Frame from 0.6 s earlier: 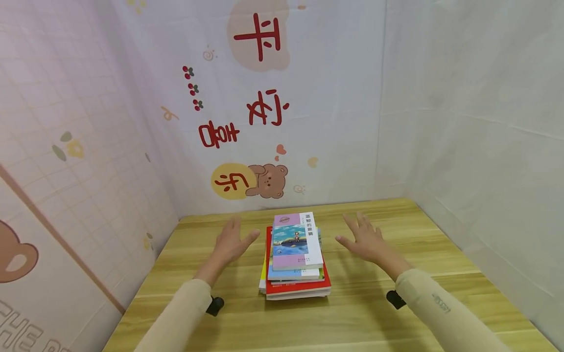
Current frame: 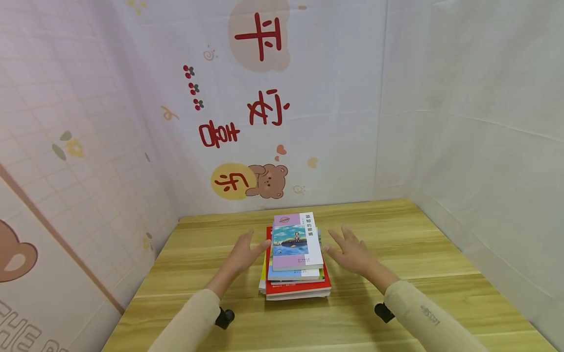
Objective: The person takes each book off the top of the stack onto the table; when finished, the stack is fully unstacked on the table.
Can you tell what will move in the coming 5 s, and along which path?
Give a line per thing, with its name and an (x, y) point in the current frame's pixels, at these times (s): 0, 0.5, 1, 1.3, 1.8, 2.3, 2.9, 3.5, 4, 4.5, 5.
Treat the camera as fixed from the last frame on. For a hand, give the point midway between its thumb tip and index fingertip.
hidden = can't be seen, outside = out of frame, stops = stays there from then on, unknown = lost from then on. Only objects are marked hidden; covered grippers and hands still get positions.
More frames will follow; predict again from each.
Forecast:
pink book with sea picture: (296, 241) (296, 241) (295, 240) (293, 240) (291, 240) (290, 241) (289, 241) (281, 241) (261, 233) (233, 225) (217, 223)
left hand: (260, 238) (271, 248) (277, 254) (276, 254) (272, 254) (269, 256) (268, 256) (257, 255) (239, 250) (211, 242) (195, 238)
right hand: (329, 241) (321, 250) (318, 251) (318, 250) (321, 257) (321, 263) stops

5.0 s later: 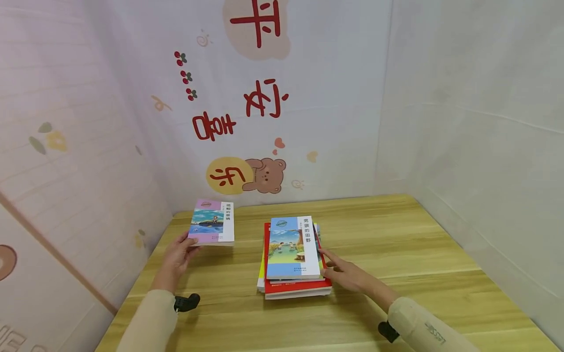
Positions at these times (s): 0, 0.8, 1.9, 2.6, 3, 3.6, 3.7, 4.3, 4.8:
pink book with sea picture: (212, 222) (194, 227) (193, 233) stops
left hand: (190, 236) (167, 242) (199, 229) (240, 240) (258, 257) (268, 264) (269, 264) (273, 267) (273, 268)

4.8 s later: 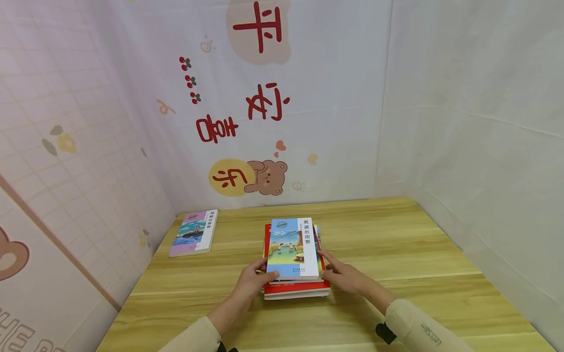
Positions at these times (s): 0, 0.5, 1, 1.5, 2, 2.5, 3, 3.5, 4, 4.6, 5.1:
light blue book with field picture: (293, 247) (293, 248) (289, 246) (286, 245) (284, 244) (272, 232) (248, 212) (236, 212) (239, 217) (235, 225) (233, 226)
left hand: (273, 268) (273, 268) (267, 261) (262, 258) (258, 256) (248, 246) (224, 228) (214, 225) (219, 227) (219, 225) (234, 222)

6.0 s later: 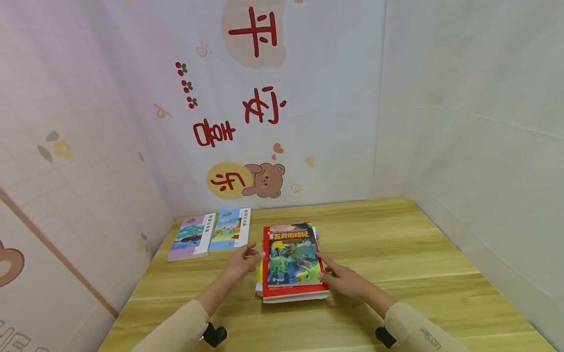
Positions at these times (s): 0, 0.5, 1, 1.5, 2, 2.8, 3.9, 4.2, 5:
dark green comic book: (293, 255) (293, 255) (290, 255) (290, 257) (289, 260) (289, 263) (282, 266) (274, 267) (264, 266)
left hand: (259, 251) (264, 266) (269, 273) (270, 274) (268, 274) (262, 273) (258, 271) (251, 270) (238, 268)

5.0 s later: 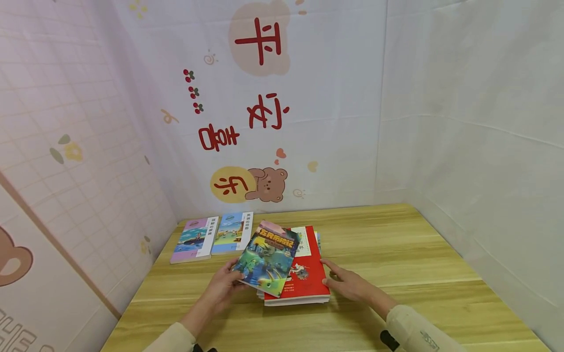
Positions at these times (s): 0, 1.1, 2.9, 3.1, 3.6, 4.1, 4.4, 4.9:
dark green comic book: (267, 257) (242, 255) hidden hidden (175, 294) stops
left hand: (240, 269) (215, 268) unknown

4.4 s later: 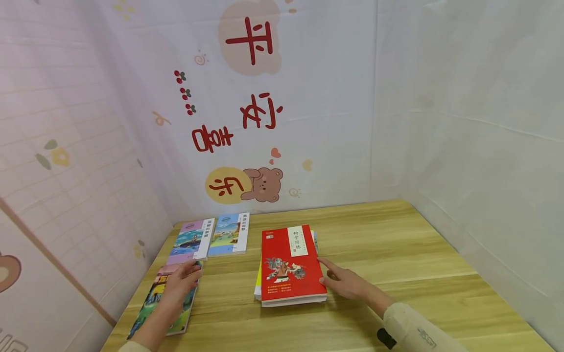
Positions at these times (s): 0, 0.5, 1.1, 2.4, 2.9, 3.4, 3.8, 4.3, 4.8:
red book: (292, 262) (292, 262) (292, 262) (289, 261) (285, 262) (277, 265) stops
left hand: (197, 267) (228, 264) (251, 270) (264, 280) (257, 280) (249, 280) stops

